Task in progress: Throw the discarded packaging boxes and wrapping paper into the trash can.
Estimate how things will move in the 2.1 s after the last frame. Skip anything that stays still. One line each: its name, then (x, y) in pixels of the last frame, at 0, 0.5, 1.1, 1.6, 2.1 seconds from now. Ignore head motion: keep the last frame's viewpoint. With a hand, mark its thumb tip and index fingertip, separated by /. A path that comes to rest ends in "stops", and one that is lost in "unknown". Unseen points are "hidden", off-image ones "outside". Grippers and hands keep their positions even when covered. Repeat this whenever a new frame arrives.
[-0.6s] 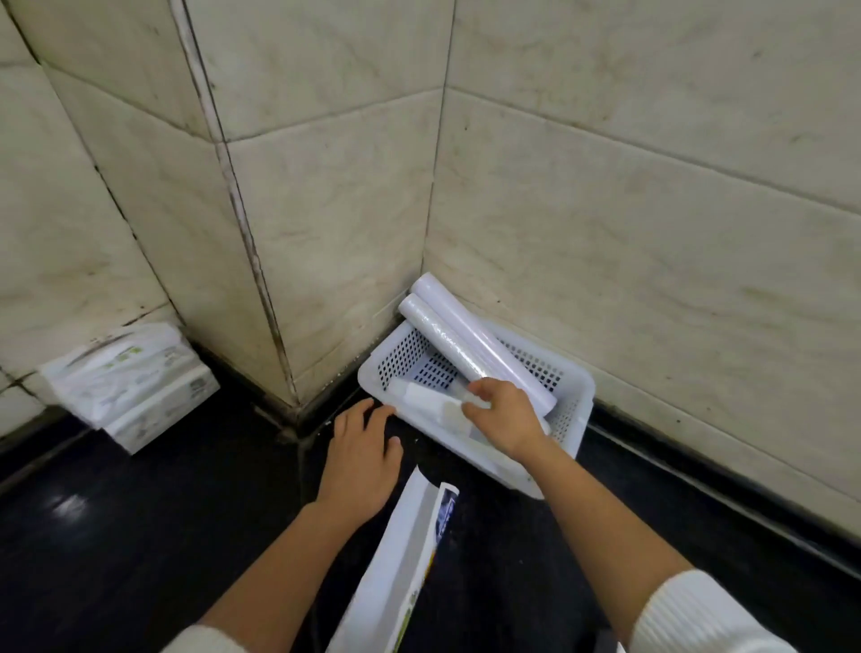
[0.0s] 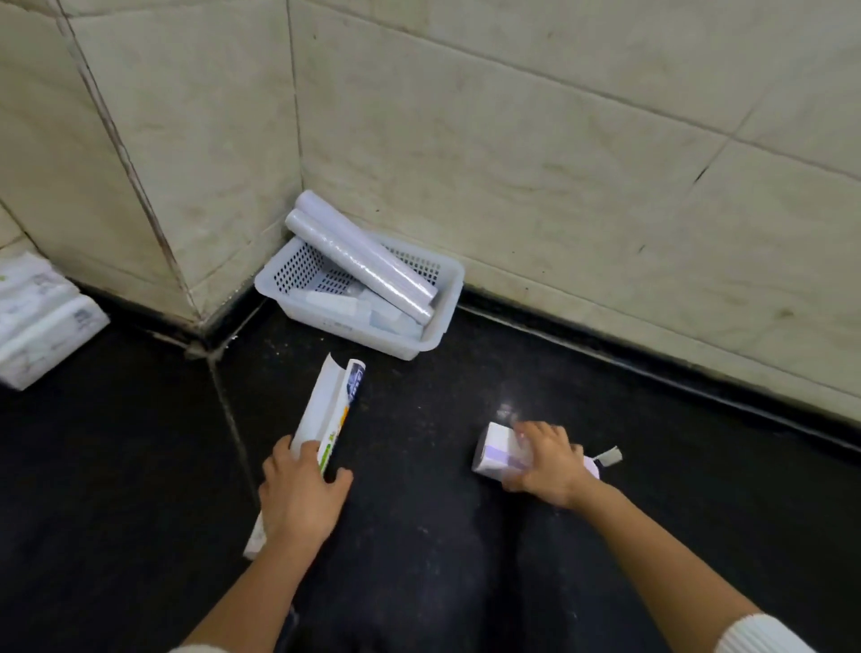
long white printed cling film box: (309, 451) (299, 564) hidden hidden hidden
white and purple cardboard box: (525, 456) (461, 507) outside hidden hidden
left hand: (343, 465)/(315, 447) (320, 589)/(302, 596) unknown
right hand: (502, 479)/(514, 426) (437, 520)/(445, 467) unknown

